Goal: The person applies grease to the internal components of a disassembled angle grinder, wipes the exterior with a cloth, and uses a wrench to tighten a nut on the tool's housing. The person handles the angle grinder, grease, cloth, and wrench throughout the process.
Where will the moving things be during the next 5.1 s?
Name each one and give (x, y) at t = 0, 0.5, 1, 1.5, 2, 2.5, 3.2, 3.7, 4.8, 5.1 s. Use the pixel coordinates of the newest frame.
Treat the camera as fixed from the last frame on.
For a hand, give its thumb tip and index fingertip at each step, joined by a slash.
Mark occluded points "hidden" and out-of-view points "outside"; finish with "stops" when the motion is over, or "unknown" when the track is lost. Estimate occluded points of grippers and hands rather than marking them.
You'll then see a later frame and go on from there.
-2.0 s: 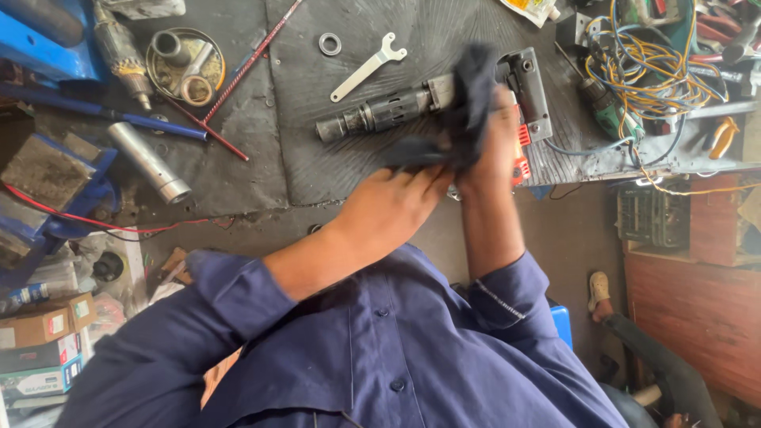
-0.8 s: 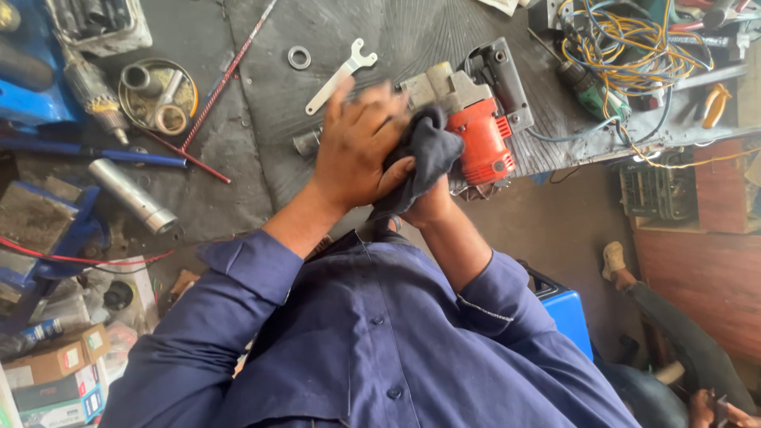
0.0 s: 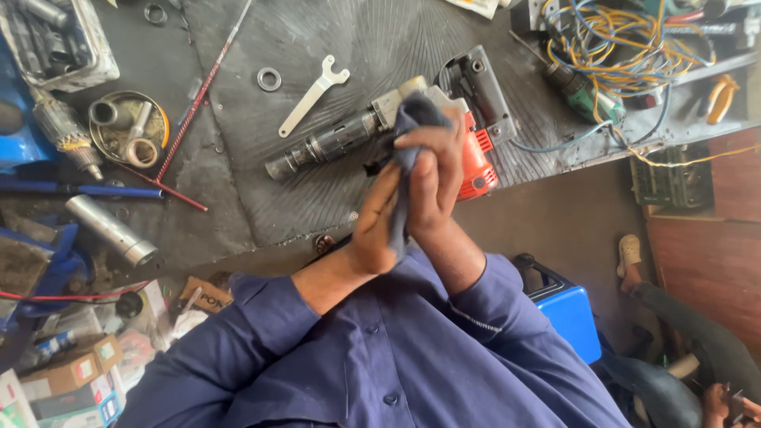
red and grey power tool: (398, 117) (398, 117) (398, 117) (398, 117) (398, 117) (398, 117) (398, 117) (398, 117) (443, 130) (426, 132)
dark blue cloth: (410, 137) (475, 81) (390, 147) (435, 118) (489, 106) (541, 76) (549, 101) (422, 124) (451, 127) (358, 160)
left hand: (407, 217)/(413, 155) (412, 144)/(415, 128) outside (451, 102)/(434, 102) (459, 118)/(464, 90) (490, 154)/(506, 104) (520, 178)/(536, 140) (434, 110)/(411, 110) (423, 152)/(432, 109) (358, 173)/(372, 163)
right hand: (413, 160)/(398, 136) (518, 63)/(475, 51) (404, 147)/(399, 129) (473, 120)/(403, 122) (488, 119)/(482, 80) (596, 49)/(534, 36) (559, 53)/(481, 82) (481, 139)/(453, 122) (464, 114)/(497, 50) (459, 124)/(488, 65)

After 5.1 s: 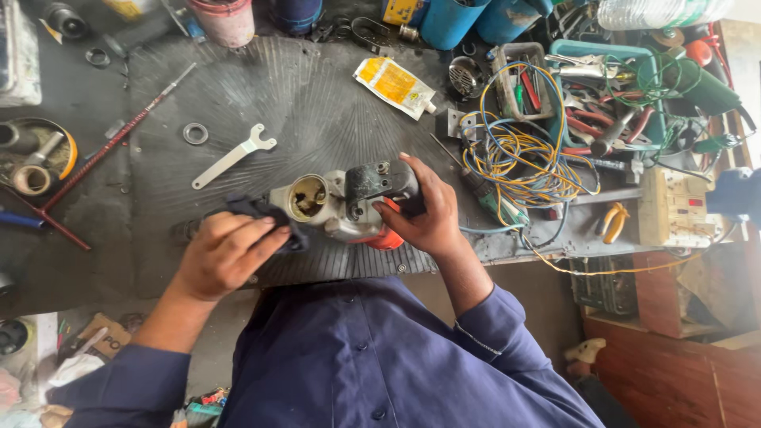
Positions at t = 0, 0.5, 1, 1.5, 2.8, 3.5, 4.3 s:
red and grey power tool: (339, 206) (327, 222) (310, 234) (303, 246) (327, 233) (334, 226) (328, 225)
dark blue cloth: (264, 222) (149, 156) stops
left hand: (270, 234)/(284, 226) (251, 198)/(241, 162) (316, 275)/(311, 211) (318, 274)/(312, 210) (401, 259)/(393, 176) (276, 232)/(349, 142) (274, 236)/(307, 182)
right hand: (379, 204)/(405, 156) (394, 217)/(420, 200) (401, 224)/(433, 227) (408, 226)/(437, 230) (424, 204)/(449, 211) (415, 200)/(435, 211) (410, 199)/(434, 207)

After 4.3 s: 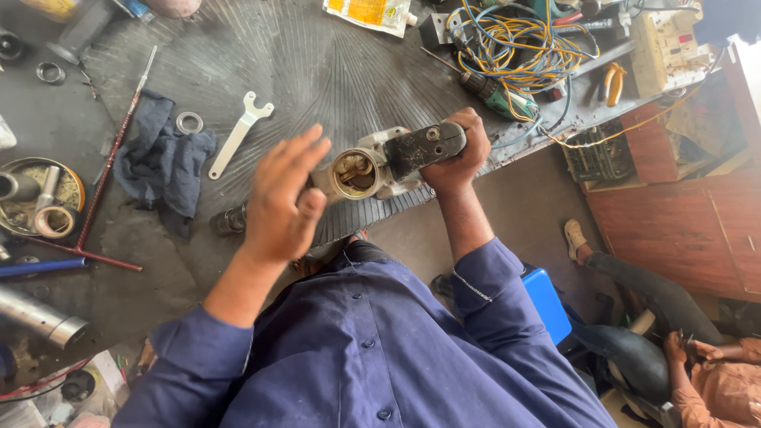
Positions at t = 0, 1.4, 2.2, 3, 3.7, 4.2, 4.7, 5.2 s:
red and grey power tool: (371, 168) (379, 171) (383, 178) (372, 171) (373, 172) (377, 178) (369, 179) (359, 174)
left hand: (321, 196)/(324, 137) (375, 232)/(359, 155) (344, 254)/(351, 201) (381, 250)/(358, 188) (372, 253)/(346, 182) (337, 262)/(343, 200) (322, 253)/(325, 189) (320, 246)/(320, 194)
right hand: (421, 125)/(448, 125) (472, 164)/(453, 128) (473, 174)/(451, 139) (468, 159)/(449, 132) (467, 162)/(448, 132) (469, 172)/(448, 138) (461, 171)/(441, 139) (442, 154)/(426, 137)

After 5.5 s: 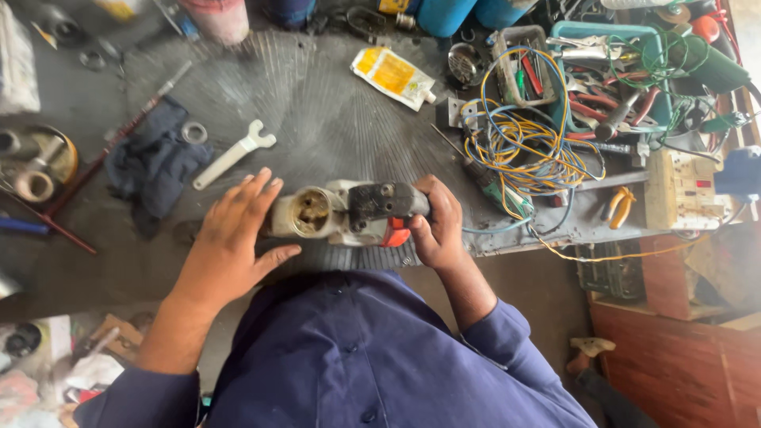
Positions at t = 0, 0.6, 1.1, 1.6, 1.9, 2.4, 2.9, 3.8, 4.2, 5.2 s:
red and grey power tool: (333, 214) (322, 214) (313, 217) (334, 223) (334, 234) (329, 235) (336, 222) (353, 209) (360, 228) (387, 230)
dark blue cloth: (155, 164) (155, 164) (155, 164) (155, 164) (155, 164) (169, 141) (148, 167) (251, 203) (262, 219) (317, 227)
left hand: (295, 252)/(275, 186) (253, 246)/(229, 204) (248, 245)/(243, 207) (275, 231)/(244, 211) (250, 232)/(228, 208) (191, 165)/(169, 133) (139, 140)/(134, 155) (293, 206)/(271, 192) (307, 269)/(307, 213) (332, 245)/(322, 206)
right hand: (410, 221)/(409, 195) (394, 221)/(393, 192) (386, 235)/(392, 199) (403, 245)/(406, 197) (397, 243)/(416, 193) (402, 244)/(407, 201) (413, 224)/(418, 183) (444, 203)/(448, 171) (444, 238)/(446, 199) (461, 249)/(458, 213)

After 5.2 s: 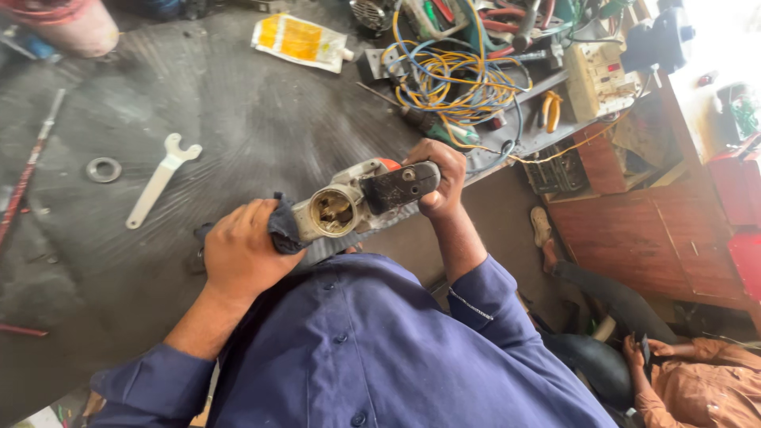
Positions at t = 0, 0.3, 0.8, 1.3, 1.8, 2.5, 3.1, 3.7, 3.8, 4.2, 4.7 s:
red and grey power tool: (350, 206) (353, 197) (342, 207) (322, 218) (309, 217) (321, 207) (319, 207) stops
dark blue cloth: (279, 226) (288, 220) (269, 233) (240, 246) (234, 247) (241, 238) (240, 239) stops
left hand: (301, 238)/(276, 203) (311, 236)/(280, 199) (290, 233)/(258, 219) (276, 236)/(234, 236) (283, 236)/(241, 242) (286, 220)/(240, 236) (284, 224)/(225, 223) (282, 228)/(224, 226) stops
right hand: (426, 200)/(412, 166) (429, 188)/(414, 155) (416, 204)/(406, 157) (373, 190)/(395, 164) (376, 194)/(388, 152) (383, 186)/(399, 143) stops

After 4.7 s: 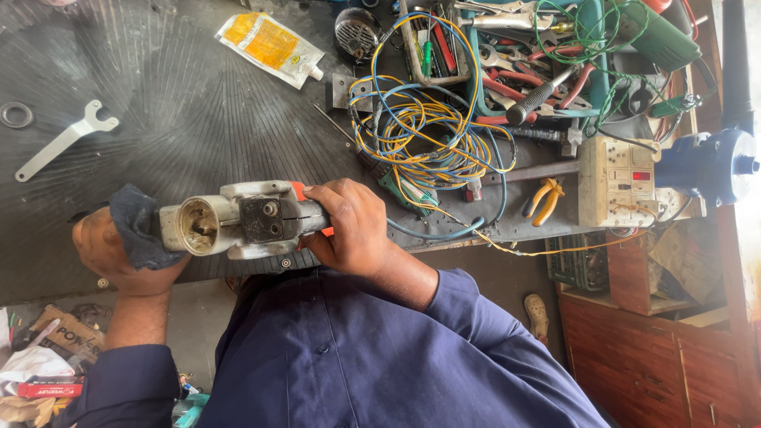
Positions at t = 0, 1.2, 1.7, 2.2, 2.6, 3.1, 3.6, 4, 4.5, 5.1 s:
red and grey power tool: (230, 222) (237, 223) (236, 220) (225, 225) (219, 226) (244, 224) (248, 211) (261, 206) (279, 209) (285, 212)
dark blue cloth: (138, 227) (146, 235) (65, 192) (134, 165) stops
left hand: (208, 226)/(140, 209) (207, 249)/(158, 210) (70, 199)/(33, 184) (112, 165)/(91, 140) (137, 189)/(171, 202) (128, 185)/(176, 200) (152, 171)/(182, 189) (162, 171)/(187, 184) (189, 179)/(208, 194) (203, 187)/(215, 199)
right hand: (302, 226)/(312, 187) (305, 229)/(317, 192) (307, 223)/(314, 184) (292, 240)/(294, 192) (285, 253)/(299, 196) (439, 104)/(450, 94) (450, 109)/(473, 98) (454, 106)/(474, 96) (469, 120)/(495, 103) (496, 89)/(516, 68)

